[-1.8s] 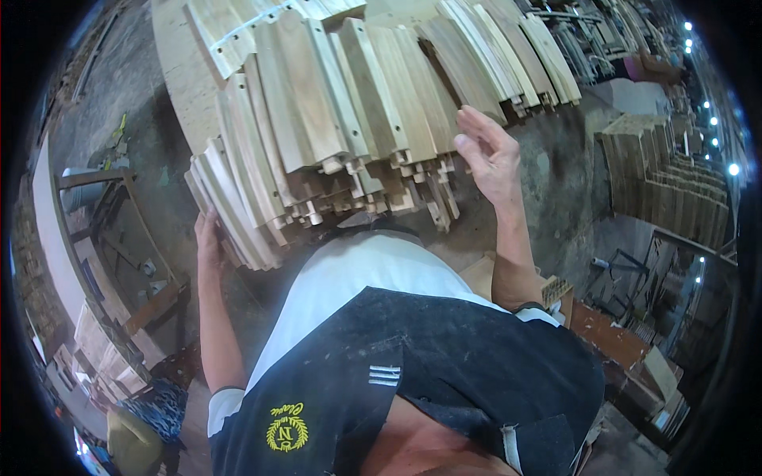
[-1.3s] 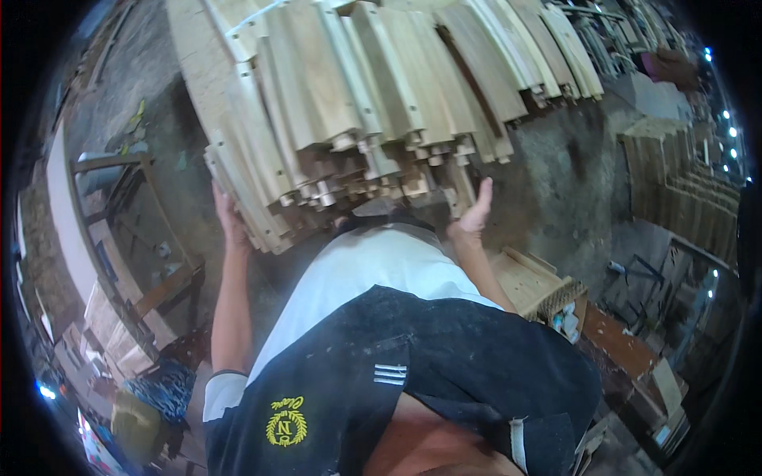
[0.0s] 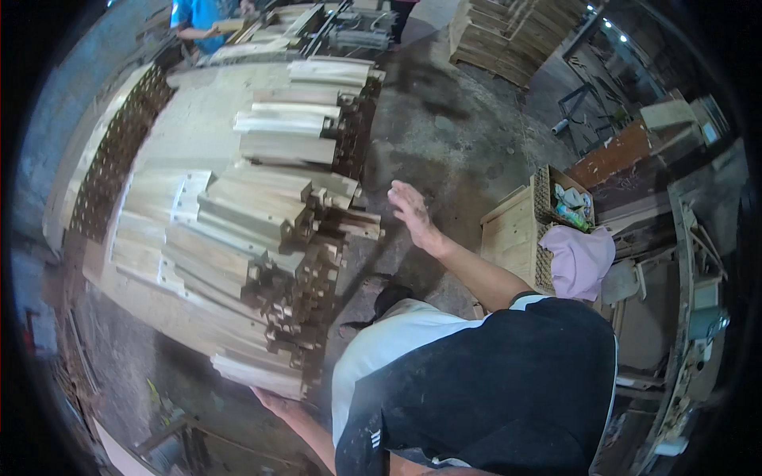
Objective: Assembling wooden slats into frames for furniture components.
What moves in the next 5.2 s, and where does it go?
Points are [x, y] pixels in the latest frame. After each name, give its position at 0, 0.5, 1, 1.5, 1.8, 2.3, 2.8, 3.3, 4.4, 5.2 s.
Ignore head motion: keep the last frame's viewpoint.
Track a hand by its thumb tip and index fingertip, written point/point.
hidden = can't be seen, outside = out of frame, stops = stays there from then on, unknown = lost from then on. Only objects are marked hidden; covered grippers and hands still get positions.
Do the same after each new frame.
short tenoned wooden crosspiece with holes: [256, 377] [269, 402] [281, 436] outside [185, 472] [118, 351] [150, 234] [134, 239] [137, 250] [137, 250]
wide tenoned wooden crosspiece: hidden hidden hidden hidden hidden hidden hidden hidden [72, 216] [94, 258]
left hand: [250, 386]/[249, 366] [266, 393]/[272, 380] [274, 425]/[274, 403] [235, 473]/[236, 452] [192, 458]/[191, 442] [128, 398]/[133, 384] [115, 318]/[122, 312] [122, 254]/[125, 211] [79, 216]/[73, 222] [93, 256]/[83, 248]
right hand: [394, 191]/[396, 182] [428, 165]/[413, 160] [369, 242]/[305, 221] [227, 450]/[208, 438] [209, 459]/[195, 439] [134, 340]/[137, 334] [172, 241]/[175, 229] [160, 259]/[160, 250] [151, 297]/[155, 284] [91, 243]/[87, 256]

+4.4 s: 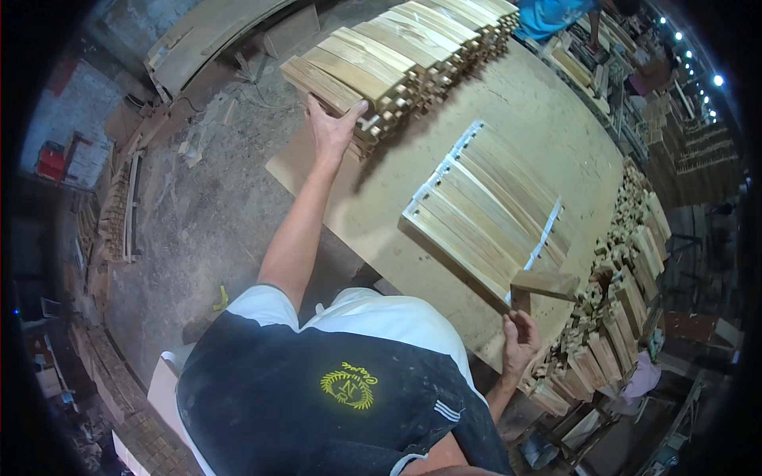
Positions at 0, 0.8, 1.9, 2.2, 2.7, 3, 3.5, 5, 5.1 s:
wide tenoned wooden crosspiece: [324, 86] [431, 223] [469, 171] [467, 157] [449, 177] [431, 185] stops
long mortised wooden rail: [457, 259] [457, 259] [457, 259] [457, 259] [457, 259] [457, 259] [460, 260] [548, 238] [544, 234]
left hand: [363, 103]/[316, 94] [390, 197]/[395, 182] [506, 162]/[506, 137] [490, 153]/[485, 139] [456, 173]/[457, 153] [430, 178]/[431, 142] [401, 195]/[404, 211] [456, 137]/[471, 127] [447, 134]/[462, 126]
right hand: [508, 323]/[520, 311] [464, 212]/[413, 209] [444, 190]/[473, 169] [435, 189]/[461, 166] [421, 210]/[447, 182] [455, 251]/[478, 242] [519, 307]/[518, 321] [613, 330]/[616, 330] [611, 323]/[614, 323]

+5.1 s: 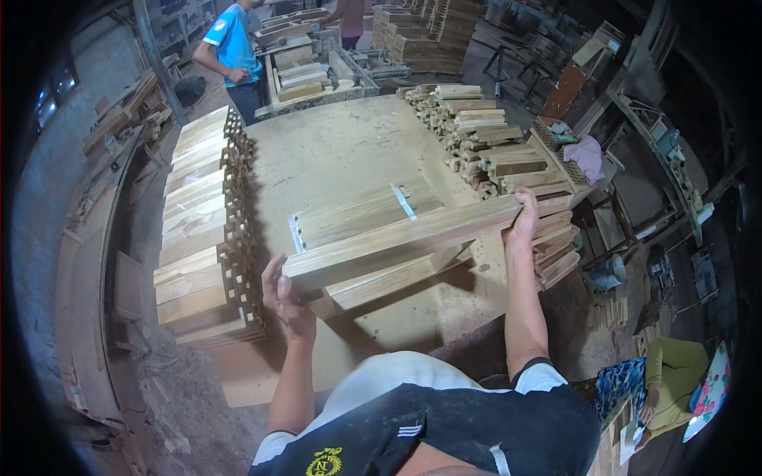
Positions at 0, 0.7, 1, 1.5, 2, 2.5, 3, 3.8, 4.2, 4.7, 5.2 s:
short tenoned wooden crosspiece with holes: [450, 251] [450, 251] [450, 251] [450, 251] [447, 210] [442, 166] hidden hidden hidden hidden hidden
wide tenoned wooden crosspiece: [319, 302] [319, 302] [319, 302] [319, 302] [313, 247] [309, 190] hidden hidden hidden hidden hidden
long mortised wooden rail: [405, 240] [419, 242] [428, 231] [452, 228] [492, 265] [467, 187] [371, 169] hidden hidden hidden hidden
long mortised wooden rail: [387, 283] [387, 283] [387, 283] [387, 283] [390, 227] [392, 171] hidden hidden hidden hidden hidden
long mortised wooden rail: [386, 270] [386, 270] [386, 270] [386, 270] [386, 270] [386, 270] [386, 270] [394, 334] [368, 300] stops
long mortised wooden rail: [380, 257] [380, 257] [380, 257] [380, 257] [380, 257] [380, 257] [380, 257] [389, 310] [369, 278] [356, 282] [356, 282]
left hand: [283, 276]/[284, 255] [280, 305]/[273, 276] [288, 287]/[270, 261] [393, 250]/[348, 267] [393, 325]/[371, 311] [350, 226]/[343, 193] [327, 168]/[310, 142] [301, 337]/[302, 331] [288, 279]/[285, 282] [358, 270]/[336, 252] [509, 208]/[502, 176]
right hand: [518, 195]/[519, 192] [506, 198]/[500, 195] [498, 194]/[491, 192] [494, 202]/[485, 200] [505, 243]/[500, 237] [528, 194]/[532, 173] [466, 242]/[472, 236] [475, 272]/[480, 264] [447, 235]/[455, 225] [561, 280]/[561, 284] [574, 273]/[573, 273]

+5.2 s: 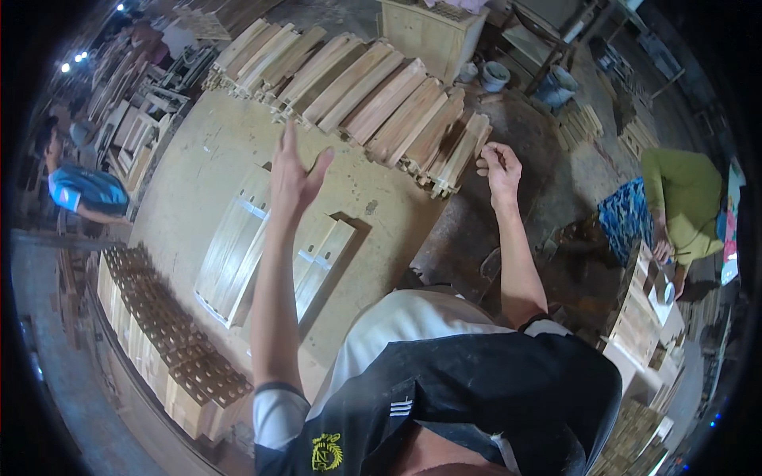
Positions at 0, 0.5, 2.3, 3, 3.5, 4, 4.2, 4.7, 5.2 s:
long mortised wooden rail: [304, 255] [304, 255] [304, 255] [304, 255] [304, 255] [304, 255] [304, 255] [304, 255] [281, 218]
short tenoned wooden crosspiece with holes: hidden [307, 121] [310, 257] stops
wide tenoned wooden crosspiece: hidden hidden [196, 432] [232, 446] [225, 361] [227, 369] [241, 365] [247, 373] [247, 373]
left hand: [327, 151]/[294, 123] [296, 164]/[290, 139] [283, 306]/[230, 332] [262, 412]/[255, 419] [237, 391]/[225, 386] [232, 369]/[209, 363] [242, 374]/[217, 370] [234, 366]/[248, 350] [204, 397]/[205, 366]
right hand: [487, 148]/[486, 147] [518, 167]/[516, 160] [360, 214]/[353, 202] [265, 394]/[247, 382] [250, 352]/[234, 336] [278, 350]/[248, 354] [291, 350]/[264, 350] [364, 214]/[363, 210] [332, 137]/[326, 147]

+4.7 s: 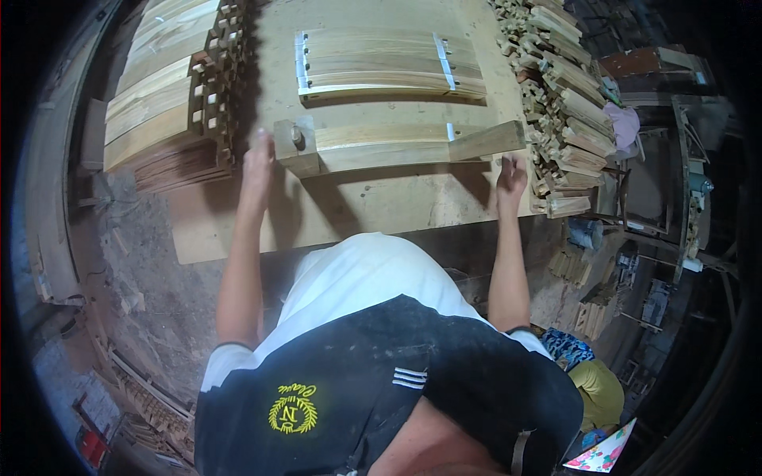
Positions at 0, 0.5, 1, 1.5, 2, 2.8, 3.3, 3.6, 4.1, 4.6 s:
long mortised wooden rail: [387, 156] [387, 156] [387, 156] [387, 156] [387, 156] [387, 156] [426, 168] [396, 57] outside outside
long mortised wooden rail: [387, 134] [402, 88] [421, 106] [446, 126] [446, 117] [456, 115] [434, 127] [485, 90] [375, 1] outside
short tenoned wooden crosspiece with holes: [487, 142] [487, 142] [487, 142] [487, 142] [487, 142] [482, 156] [481, 162] [461, 78] outside outside
wide tenoned wooden crosspiece: [296, 145] [296, 145] [296, 145] [296, 145] [296, 145] hidden hidden hidden outside outside
left hand: [260, 132]/[279, 134] [225, 120]/[267, 92] [242, 130]/[256, 87] [260, 143]/[261, 114] [284, 127]/[260, 91] [503, 153]/[467, 113] [494, 153]/[428, 132] [540, 123]/[468, 82] [405, 10]/outside [313, 58]/[284, 57]
right hand: [501, 162]/[500, 159] [561, 116]/[541, 109] [587, 135]/[582, 122] [581, 145]/[578, 126] [561, 138]/[560, 122] [464, 153]/[468, 132] [469, 160]/[472, 141] [494, 117]/[512, 96] [501, 118]/[510, 115] [470, 82]/[477, 83]

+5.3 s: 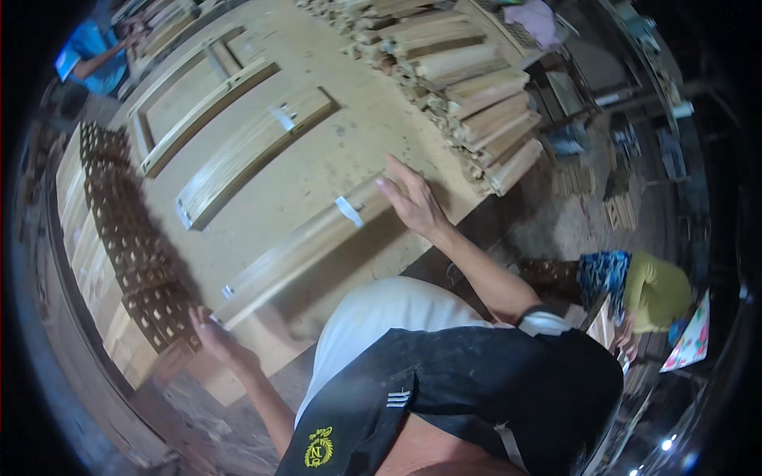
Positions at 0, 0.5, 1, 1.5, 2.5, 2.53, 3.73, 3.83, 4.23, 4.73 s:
long mortised wooden rail: [312, 262] [278, 246] stops
long mortised wooden rail: [299, 246] [317, 202] [270, 239] stops
short tenoned wooden crosspiece with holes: hidden hidden hidden [349, 167] [359, 182] [359, 178] [347, 205] stops
wide tenoned wooden crosspiece: hidden hidden hidden hidden hidden hidden [182, 403] [185, 411] [223, 365] [207, 279]
left hand: [205, 320]/[197, 305] [244, 218]/[221, 211] [433, 69]/[412, 58] [359, 96]/[344, 96] [362, 164]/[357, 164] [362, 163]/[356, 163] [211, 423]/[199, 403] [222, 438]/[207, 413] [215, 391]/[215, 362] [164, 279]/[161, 241]
right hand: [381, 182]/[391, 159] [372, 150]/[384, 136] [449, 231]/[454, 213] [442, 207]/[441, 174] [365, 202]/[357, 191] [365, 199]/[357, 189] [262, 331]/[250, 319] [259, 347]/[243, 336] [251, 339]/[212, 330] [226, 291]/[209, 269]

